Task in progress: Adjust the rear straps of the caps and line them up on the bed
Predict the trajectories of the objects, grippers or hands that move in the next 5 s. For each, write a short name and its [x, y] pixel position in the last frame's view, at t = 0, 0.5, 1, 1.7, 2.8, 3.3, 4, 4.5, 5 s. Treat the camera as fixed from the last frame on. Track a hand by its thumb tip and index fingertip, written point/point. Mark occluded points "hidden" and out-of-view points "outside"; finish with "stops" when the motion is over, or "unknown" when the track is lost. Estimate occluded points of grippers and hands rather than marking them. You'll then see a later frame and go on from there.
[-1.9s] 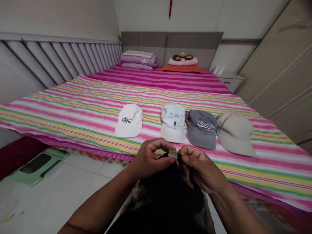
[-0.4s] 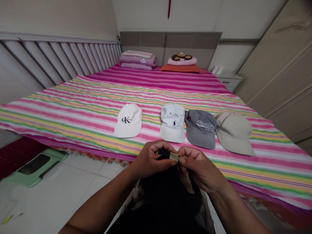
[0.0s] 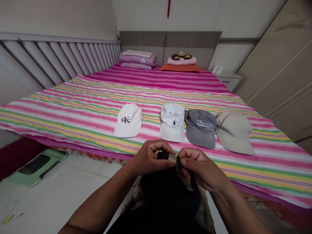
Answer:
navy baseball cap: [171, 189] [170, 189] [170, 188] [172, 189] [169, 190] [166, 176] [155, 159] [149, 163] [149, 135]
left hand: [175, 165]/[173, 155] [175, 165]/[175, 155] [175, 166]/[176, 154] [176, 156]/[169, 158] [172, 160]/[169, 160] [140, 157]/[151, 155] [139, 143]/[143, 142] [134, 144]/[137, 142] [125, 134]/[124, 134]
right hand: [179, 159]/[181, 163] [178, 156]/[180, 163] [177, 157]/[178, 162] [180, 157]/[182, 162] [183, 157]/[179, 165] [188, 148]/[185, 152] [171, 145]/[166, 144] unknown

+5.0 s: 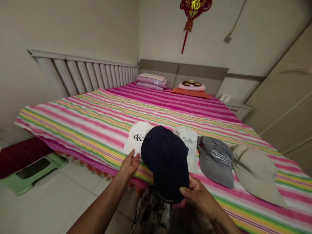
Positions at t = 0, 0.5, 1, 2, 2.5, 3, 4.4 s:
navy baseball cap: [167, 161] [161, 124] [159, 139] [163, 142] stops
white CK cap: [136, 138] [115, 139] [126, 148] [201, 224] outside outside outside
left hand: [135, 152]/[135, 152] [117, 162]/[117, 158] [124, 175]/[124, 174] [165, 200]/[174, 191] [181, 212]/[190, 203] [190, 207]/[188, 199] outside/[221, 211]
right hand: [179, 189]/[174, 183] [162, 138]/[162, 136] [165, 150]/[163, 151] [235, 208]/[222, 193] outside outside [233, 224]/[228, 227]

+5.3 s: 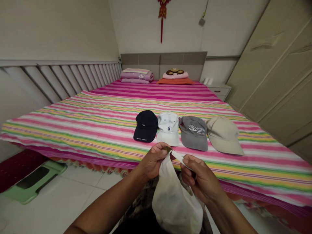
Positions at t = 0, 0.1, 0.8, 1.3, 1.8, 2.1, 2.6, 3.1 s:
left hand: [168, 152]/[169, 148] [168, 152]/[169, 149] [172, 161]/[172, 153] [172, 163]/[171, 154] [171, 163]/[171, 156] [173, 167]/[173, 160] [163, 152]/[174, 161] [170, 164]/[172, 158]
right hand: [183, 158]/[188, 169] [182, 158]/[188, 169] [179, 159]/[183, 169] [177, 162]/[182, 171] [176, 165]/[181, 170] [177, 165]/[180, 166] [176, 167]/[183, 163] [175, 166]/[182, 163]

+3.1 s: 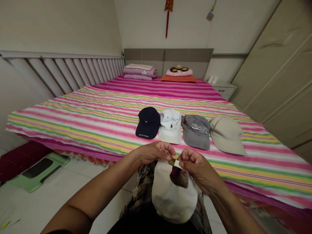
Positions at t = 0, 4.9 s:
white CK cap: [174, 194] [142, 149]
left hand: [173, 160]/[174, 155] [122, 160]/[126, 146]
right hand: [178, 162]/[185, 160] [161, 171]/[159, 162]

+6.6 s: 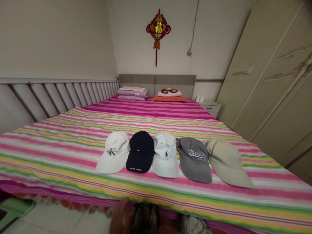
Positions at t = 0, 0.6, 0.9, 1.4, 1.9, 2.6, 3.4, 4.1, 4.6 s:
navy baseball cap: [140, 151] [140, 151] [140, 151] [140, 151] [140, 151] [140, 151] [139, 150] [163, 149] [152, 160]
gray cap with white lettering: [194, 159] [194, 159] [194, 159] [194, 159] [194, 159] [194, 159] [180, 159] [170, 122] hidden
beige baseball cap: [228, 162] [228, 162] [228, 162] [228, 162] [228, 162] [222, 148] [194, 152] [191, 109] [166, 151]
left hand: [132, 210]/[135, 199] [146, 201]/[149, 192] [133, 175]/[127, 156] [140, 177]/[138, 159] [146, 195]/[147, 200] [150, 203]/[152, 199] [136, 164]/[134, 160] [161, 163]/[159, 166] [103, 168]/[98, 167]

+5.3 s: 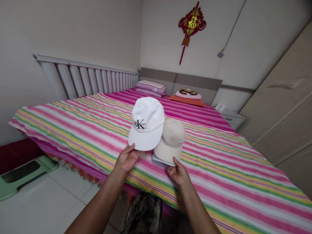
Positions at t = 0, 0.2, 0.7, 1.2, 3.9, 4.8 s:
white CK cap: [147, 124] [159, 119] [172, 155] [185, 193] [125, 155] [125, 149]
pale blue polo cap: [158, 161] [154, 158] hidden hidden [158, 174] [158, 174]
beige baseball cap: [171, 140] [167, 148] [157, 140] [157, 140] [163, 148] [164, 147]
left hand: [135, 144]/[134, 136] [145, 140]/[144, 130] [162, 183]/[163, 169] [163, 169]/[168, 164] [131, 134]/[128, 134] [155, 155]/[153, 152]
right hand: [171, 157]/[174, 156] [162, 153]/[164, 152] [196, 158]/[185, 157] [213, 197]/[202, 184] [173, 166]/[174, 175] [172, 162]/[174, 165]

